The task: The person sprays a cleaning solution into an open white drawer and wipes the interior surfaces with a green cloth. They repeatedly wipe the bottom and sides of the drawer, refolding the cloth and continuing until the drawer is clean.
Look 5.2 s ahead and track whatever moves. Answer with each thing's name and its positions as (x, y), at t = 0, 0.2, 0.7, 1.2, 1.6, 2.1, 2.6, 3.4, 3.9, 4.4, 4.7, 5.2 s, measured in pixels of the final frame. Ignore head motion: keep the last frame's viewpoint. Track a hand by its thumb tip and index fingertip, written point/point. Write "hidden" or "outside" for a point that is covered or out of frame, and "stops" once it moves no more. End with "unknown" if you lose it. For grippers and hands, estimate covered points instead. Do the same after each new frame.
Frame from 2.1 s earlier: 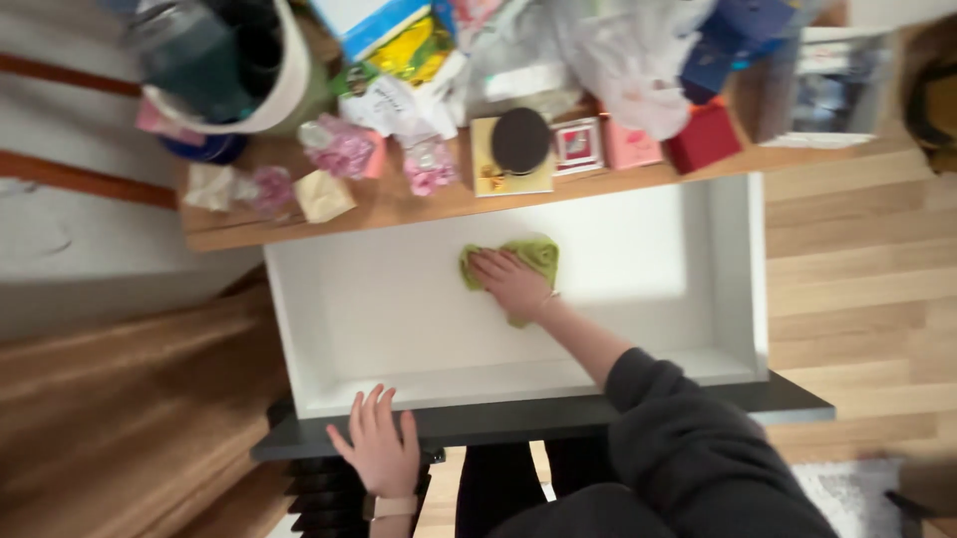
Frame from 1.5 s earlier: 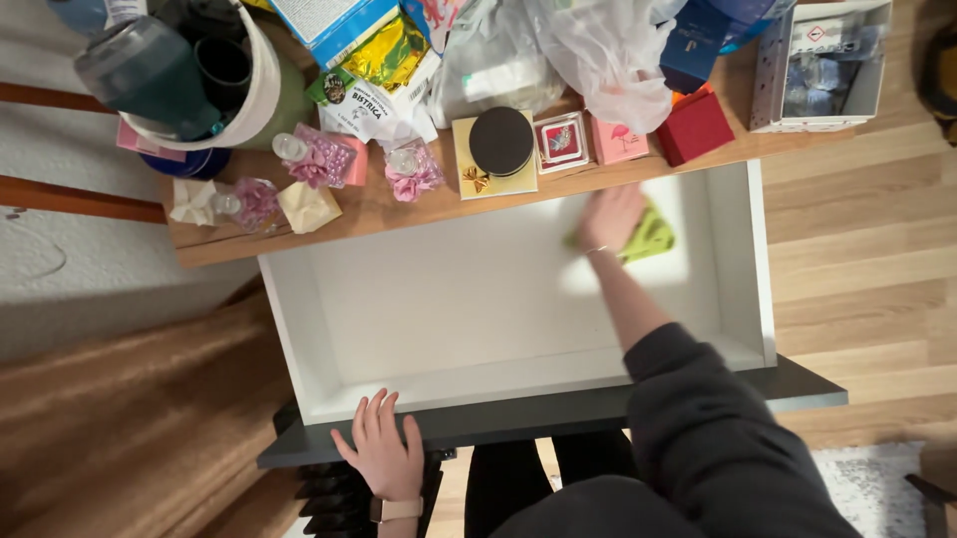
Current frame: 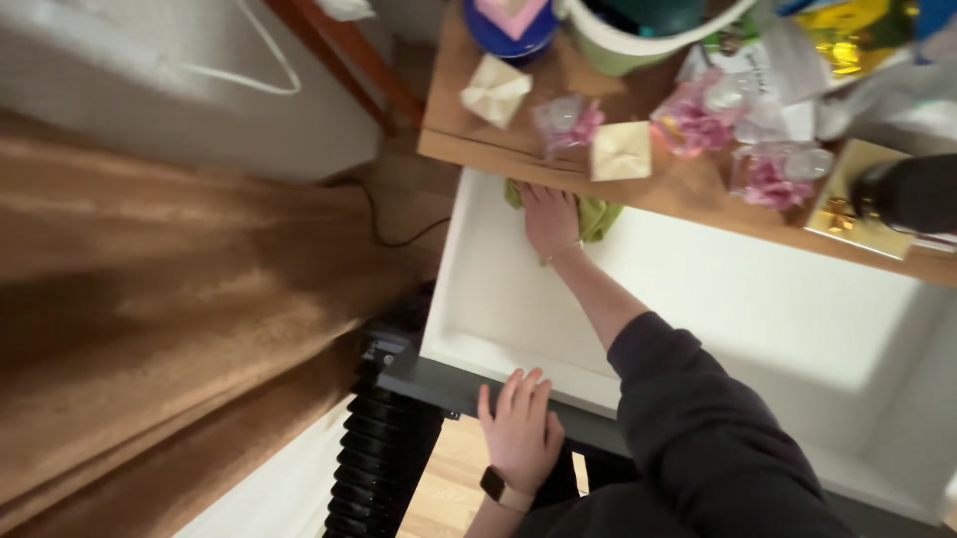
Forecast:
green cleaning cloth: (571, 211) (553, 204) (679, 273) (780, 327) (594, 253) (511, 285) (575, 297) (675, 299) (674, 297) (609, 253) (540, 259) (543, 271)
left hand: (550, 411)/(548, 385) (548, 411)/(550, 384) (549, 409)/(549, 384) (546, 409)/(551, 383) (550, 414)/(554, 386) (549, 413)/(549, 385) (552, 415)/(547, 392) (431, 347)/(428, 318) (436, 364)/(425, 339) (404, 388)/(398, 351) (433, 367)/(410, 350) (432, 368)/(413, 351)
right hand: (531, 205)/(521, 179) (518, 216)/(494, 190) (657, 292)/(634, 278) (762, 301)/(799, 283) (553, 266)/(544, 233) (474, 330)/(459, 327) (557, 331)/(543, 337) (673, 317)/(635, 308) (665, 311)/(629, 303) (553, 257)/(540, 240) (496, 292)/(477, 292) (509, 319)/(501, 325)

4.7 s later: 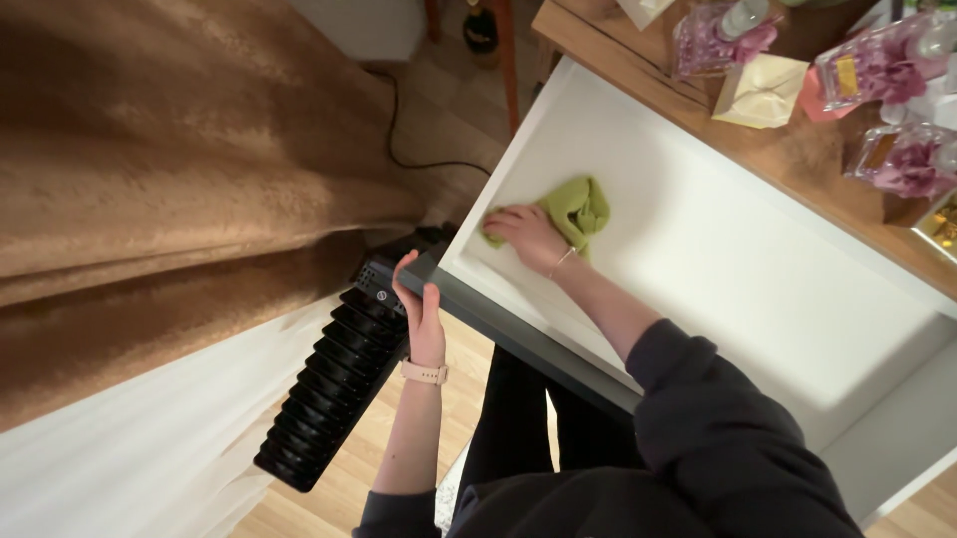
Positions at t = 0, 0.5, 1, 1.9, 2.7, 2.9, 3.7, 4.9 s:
green cleaning cloth: (562, 214) (565, 225) (696, 252) (686, 259) (610, 307) (669, 341) (666, 369) (525, 461)
left hand: (431, 285)/(409, 262) (430, 287)/(412, 264) (429, 289)/(410, 266) (531, 315)/(514, 288) (546, 329)/(533, 300) (548, 330)/(536, 302) (537, 328)/(532, 303) (520, 466)/(495, 420)
right hand: (506, 235)/(485, 230) (514, 264)/(503, 269) (651, 266)/(638, 251) (621, 307)/(626, 268) (612, 307)/(586, 310) (656, 358)/(639, 347) (671, 387)/(654, 376) (545, 497)/(551, 445)

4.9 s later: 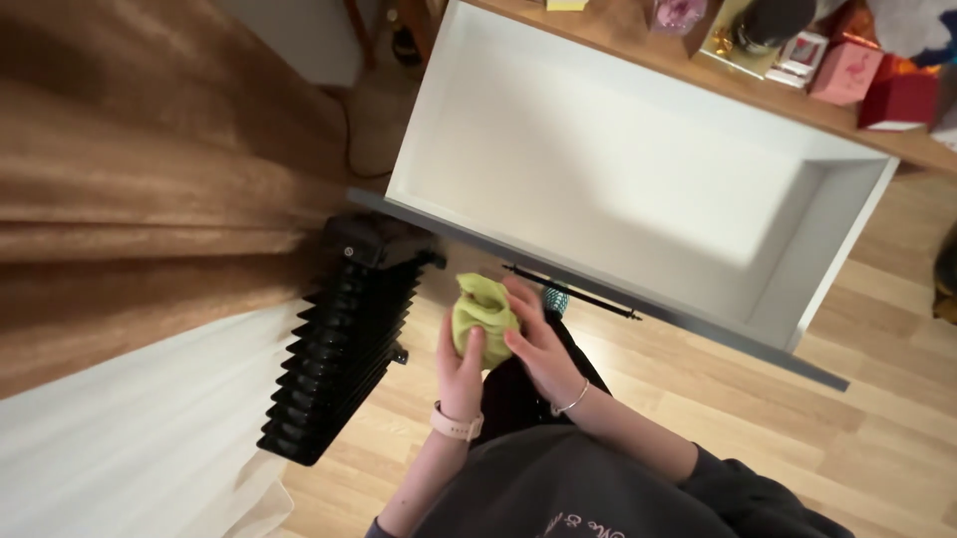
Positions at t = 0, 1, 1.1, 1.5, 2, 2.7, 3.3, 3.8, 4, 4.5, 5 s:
green cleaning cloth: (483, 317) (601, 191) (587, 209) (608, 262) (698, 297) (689, 296) (471, 329) (452, 323) (484, 337) (566, 364) (605, 388)
left hand: (480, 323)/(454, 300) (531, 255)/(520, 216) (528, 256)/(520, 218) (528, 255)/(521, 220) (525, 253)/(519, 222) (527, 249)/(524, 226) (454, 325)/(446, 310) (446, 362)/(435, 349) (458, 391)/(451, 375) (488, 397)/(483, 392) (506, 415)/(506, 410)
right hand: (502, 332)/(499, 296) (607, 212)/(607, 176) (587, 227)/(577, 205) (609, 262)/(602, 267) (692, 306)/(684, 309) (689, 290)/(665, 274) (513, 327)/(489, 272) (488, 310)/(471, 305) (528, 318)/(512, 314) (674, 389)/(671, 373) (694, 460)/(698, 435)

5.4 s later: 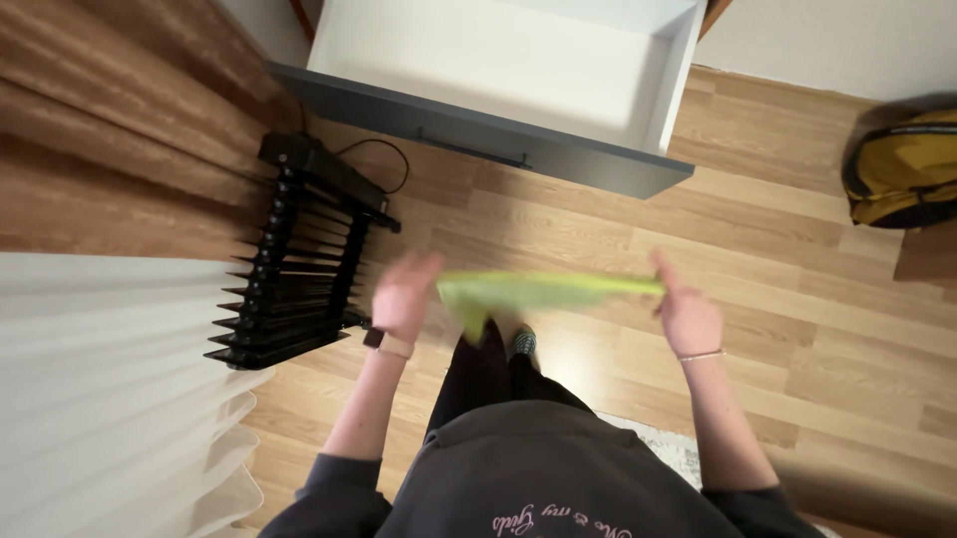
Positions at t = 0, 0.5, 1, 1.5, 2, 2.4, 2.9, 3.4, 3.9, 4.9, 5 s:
green cleaning cloth: (538, 291) (534, 334) (531, 360) (508, 200) (476, 181) outside (471, 78) (459, 28) (440, 84) (519, 47) (578, 65)
left hand: (421, 282)/(437, 271) (422, 292)/(433, 284) (413, 325)/(421, 317) (456, 227)/(449, 216) (455, 188)/(457, 141) outside (388, 84)/(383, 70) (348, 106)/(332, 77) (343, 106)/(336, 78) (356, 115)/(356, 90) (358, 118)/(358, 93)
right hand: (666, 297)/(656, 269) (643, 308)/(631, 292) (609, 335)/(603, 328) (542, 221)/(542, 222) (510, 171)/(506, 153) outside (515, 69)/(532, 50) (430, 50)/(425, 30) (429, 103)/(411, 84) (503, 47)/(512, 15) (564, 62)/(583, 29)

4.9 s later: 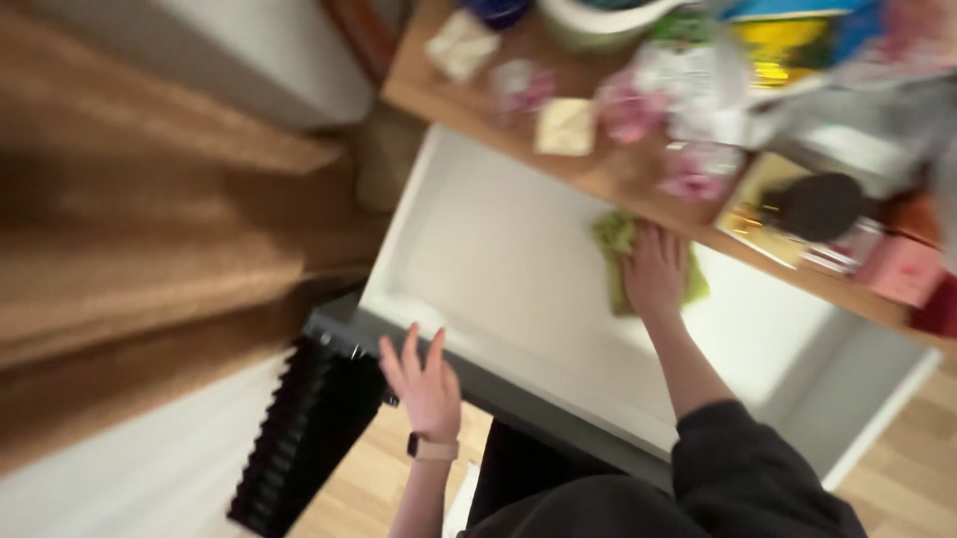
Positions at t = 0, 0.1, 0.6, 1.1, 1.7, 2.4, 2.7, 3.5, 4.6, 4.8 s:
green cleaning cloth: (643, 263) (709, 302) (691, 307) (502, 191) (449, 269) (444, 276) (453, 290) (418, 302) (423, 312) (439, 322)
left hand: (437, 363)/(443, 333) (439, 364)/(445, 334) (432, 369)/(442, 343) (427, 366)/(437, 340) (433, 367)/(442, 341) (438, 360)/(393, 338) (435, 364)/(402, 337) stops
right hand: (623, 254)/(645, 222) (692, 288)/(730, 262) (682, 270)/(706, 274) (474, 199)/(477, 147) (413, 299)/(396, 278) (433, 303)/(401, 287) (432, 301)/(409, 290) (365, 308)/(381, 296) (386, 314)/(389, 296) (395, 329)/(400, 311)

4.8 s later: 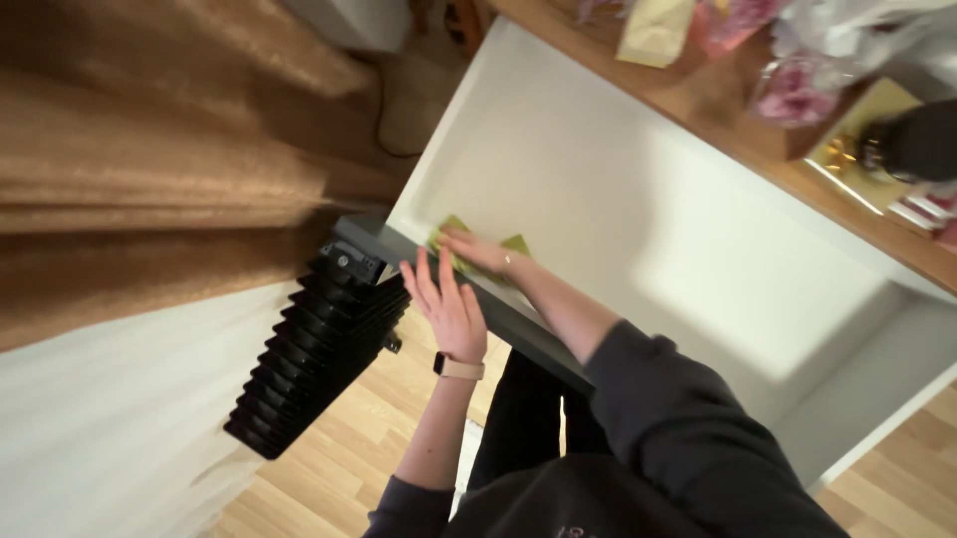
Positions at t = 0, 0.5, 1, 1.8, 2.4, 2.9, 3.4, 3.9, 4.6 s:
green cleaning cloth: (476, 248) (699, 429) (593, 349) (608, 368) (693, 415) (529, 282) (453, 239) (514, 129) (458, 112)
left hand: (461, 288)/(447, 250) (449, 283)/(439, 245) (441, 287)/(430, 249) (582, 425)/(591, 380) (531, 367)/(494, 310) (522, 355)/(444, 273) (526, 344)/(451, 266) (468, 293)/(418, 246) (477, 303)/(438, 257)
right hand: (432, 244)/(435, 233) (676, 421)/(665, 394) (568, 342)/(553, 323) (584, 356)/(567, 335) (662, 401)/(644, 373) (495, 271)/(483, 254) (429, 241)/(415, 219) (518, 106)/(541, 79) (451, 125)/(449, 94)

